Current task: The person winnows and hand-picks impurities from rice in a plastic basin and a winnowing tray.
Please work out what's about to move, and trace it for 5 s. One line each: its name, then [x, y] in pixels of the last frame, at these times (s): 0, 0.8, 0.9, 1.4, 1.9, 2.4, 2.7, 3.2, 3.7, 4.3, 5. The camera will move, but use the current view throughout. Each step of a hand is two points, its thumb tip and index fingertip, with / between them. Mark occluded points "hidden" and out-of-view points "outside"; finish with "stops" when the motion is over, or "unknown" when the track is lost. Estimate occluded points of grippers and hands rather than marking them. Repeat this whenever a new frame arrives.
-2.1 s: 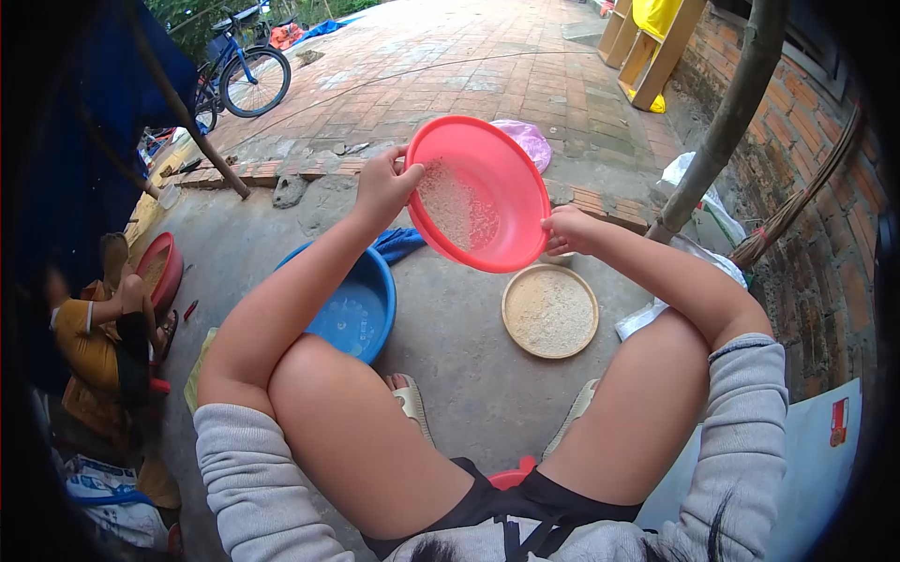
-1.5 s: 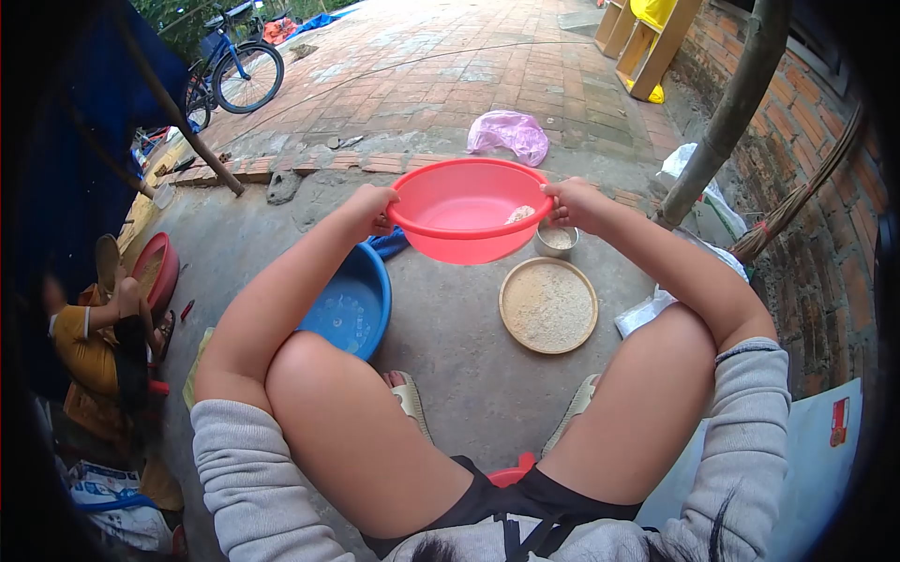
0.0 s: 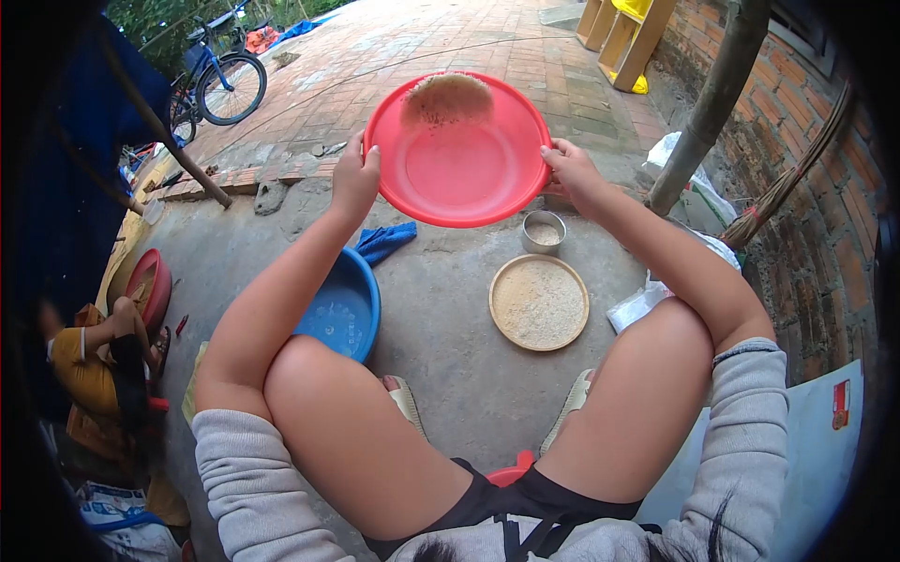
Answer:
red plastic basin: [457, 150] [462, 208] [467, 189] [464, 217] [452, 164] [437, 120] [451, 221] [446, 189] [449, 130] [452, 137] [458, 164]
left hand: [374, 149]/[374, 137] [389, 188]/[391, 185] [394, 184]/[395, 180] [392, 190]/[395, 197] [374, 157]/[375, 148] [344, 125]/[340, 105] [376, 203]/[379, 205] [367, 168]/[370, 159] [356, 128]/[351, 108] [360, 128]/[359, 112] [377, 159]/[377, 146]
right hand: [545, 148]/[535, 148] [538, 179]/[530, 183] [543, 174]/[535, 178] [535, 191]/[529, 200] [536, 156]/[530, 162] [544, 117]/[533, 117] [526, 185]/[519, 191] [528, 169]/[520, 176] [545, 131]/[539, 130] [547, 133]/[540, 135] [542, 158]/[539, 161]

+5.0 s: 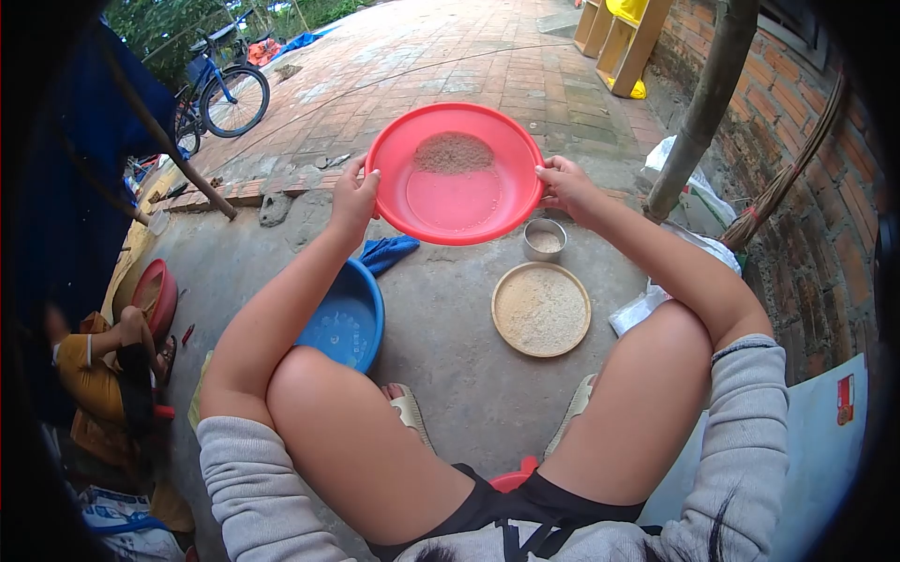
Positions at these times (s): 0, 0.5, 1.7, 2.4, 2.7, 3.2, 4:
red plastic basin: [456, 174] [454, 155] [439, 209] [435, 281] [438, 286] [444, 297] [444, 298]
left hand: [378, 172]/[377, 159] [376, 165]/[364, 142] [360, 207]/[366, 206] [382, 268]/[389, 240] [403, 264]/[408, 239] [426, 265]/[427, 240] [418, 257]/[420, 229]
right hand: [537, 166]/[535, 169] [537, 169]/[537, 164] [515, 205]/[515, 210] [479, 302]/[482, 291] [472, 308]/[478, 301] [478, 313]/[482, 306] [484, 310]/[494, 314]

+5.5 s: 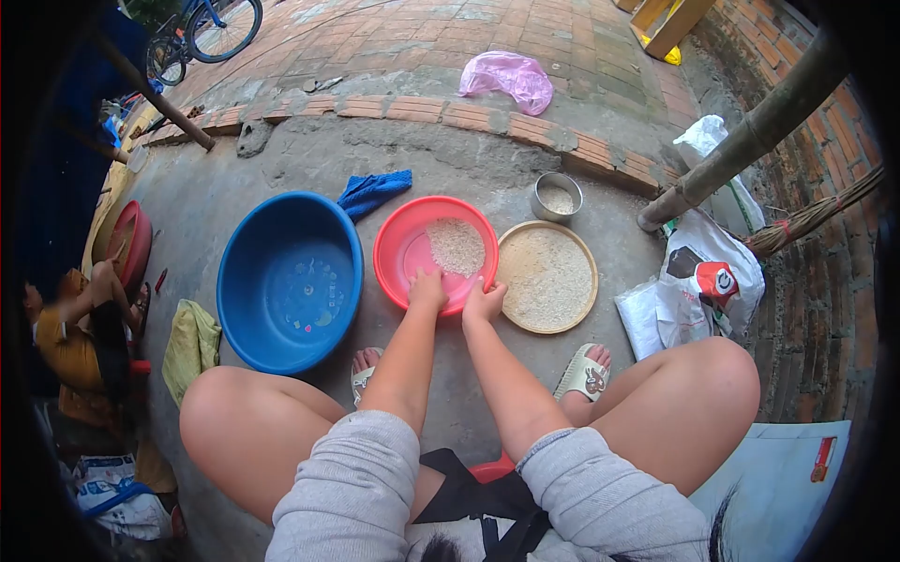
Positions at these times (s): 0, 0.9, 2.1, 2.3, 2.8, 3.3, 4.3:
left hand: [442, 297]/[438, 275] [467, 252]/[465, 235] [456, 266]/[456, 265] [453, 265]/[453, 264] [468, 276]/[467, 274] [455, 267]/[454, 264] [463, 262]/[465, 261]
right hand: [482, 277]/[490, 284] [495, 262]/[504, 256] [469, 246]/[462, 253] [470, 252]/[456, 258] [472, 268]/[458, 267] [470, 268]/[461, 268] [473, 274]/[460, 274]

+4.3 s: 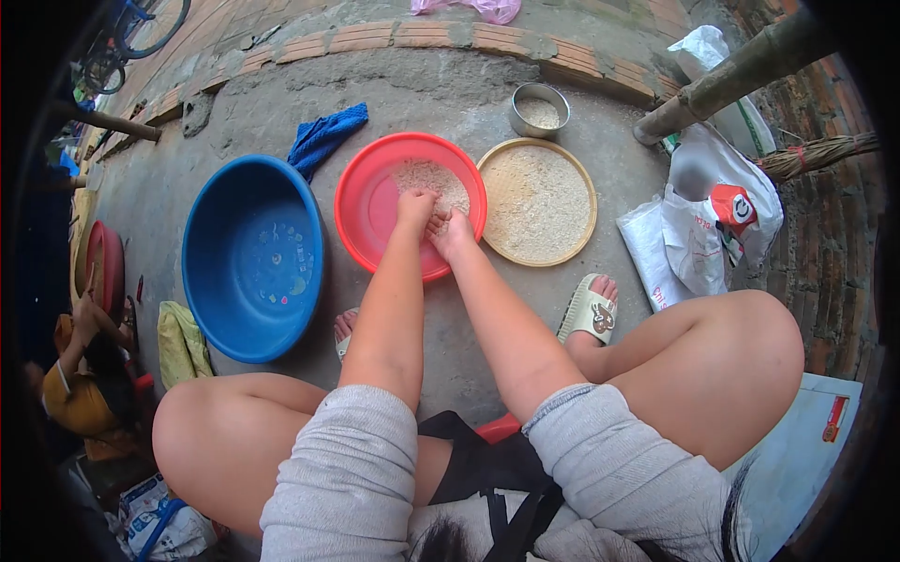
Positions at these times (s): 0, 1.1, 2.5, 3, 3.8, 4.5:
left hand: [436, 197]/[440, 196] [452, 197]/[448, 209] [370, 231]/[378, 223] [384, 229]/[394, 221] [383, 219]/[394, 212] [383, 223]/[400, 216]
right hand: [451, 208]/[436, 211] [419, 207]/[406, 211] [433, 238]/[435, 227] [431, 241]/[433, 238] [411, 225]/[411, 217] [432, 243]/[433, 240]

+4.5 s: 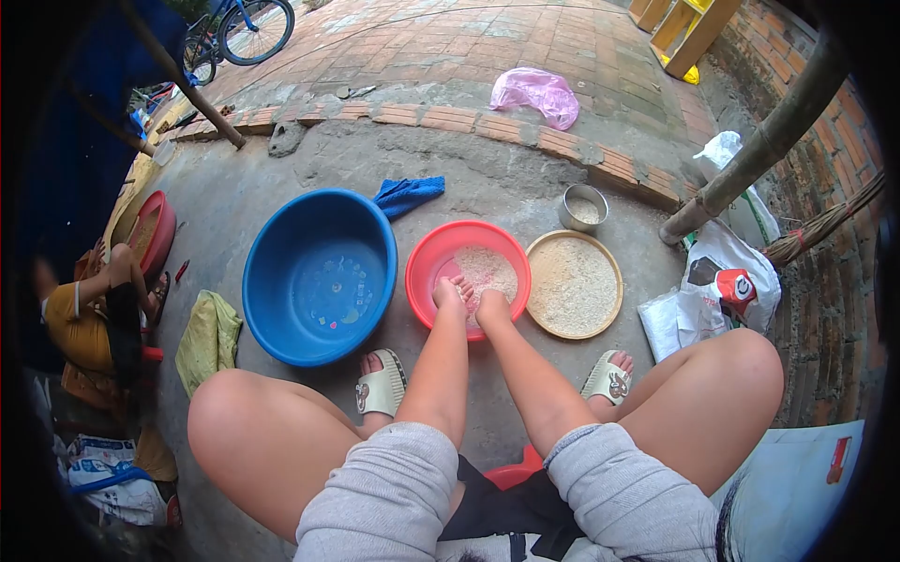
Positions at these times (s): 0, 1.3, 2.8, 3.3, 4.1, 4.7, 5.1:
right hand: [483, 302]/[484, 300] [476, 292]/[476, 287] [470, 285]/[471, 277] [478, 292]/[480, 290] [470, 296]/[471, 293] [482, 303]/[482, 301] [479, 271]/[480, 262]

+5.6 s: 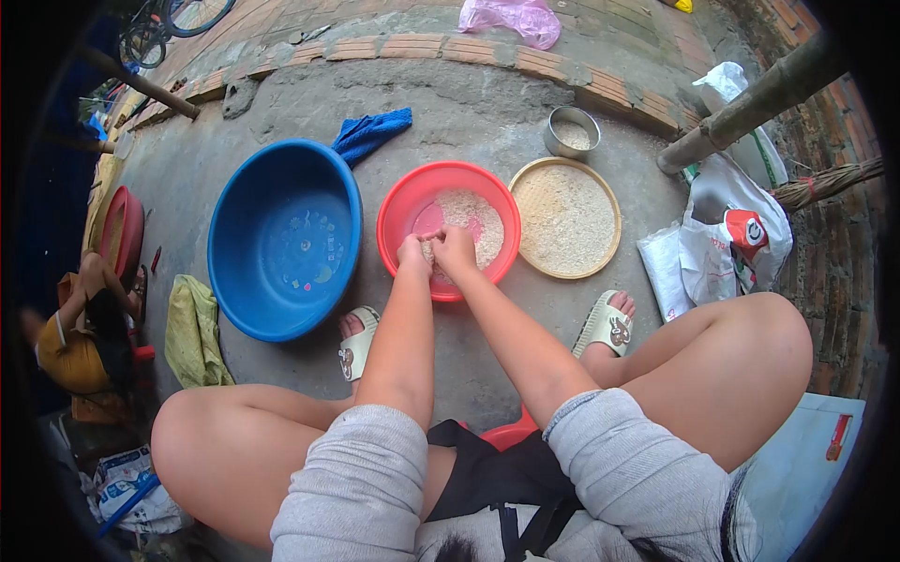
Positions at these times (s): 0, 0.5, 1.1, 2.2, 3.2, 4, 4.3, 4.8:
left hand: [420, 236]/[429, 233] [433, 220]/[442, 224] [460, 220]/[450, 212] [506, 231]/[492, 203] [491, 258]/[484, 256] [448, 267]/[445, 253] [467, 250]/[465, 245] [461, 272]/[462, 260]
right hand: [437, 241]/[434, 236] [456, 209]/[448, 215] [487, 213]/[479, 209] [603, 130]/[581, 130] [486, 226]/[486, 228] [491, 237]/[477, 239] [494, 236]/[482, 236] [510, 233]/[493, 238]

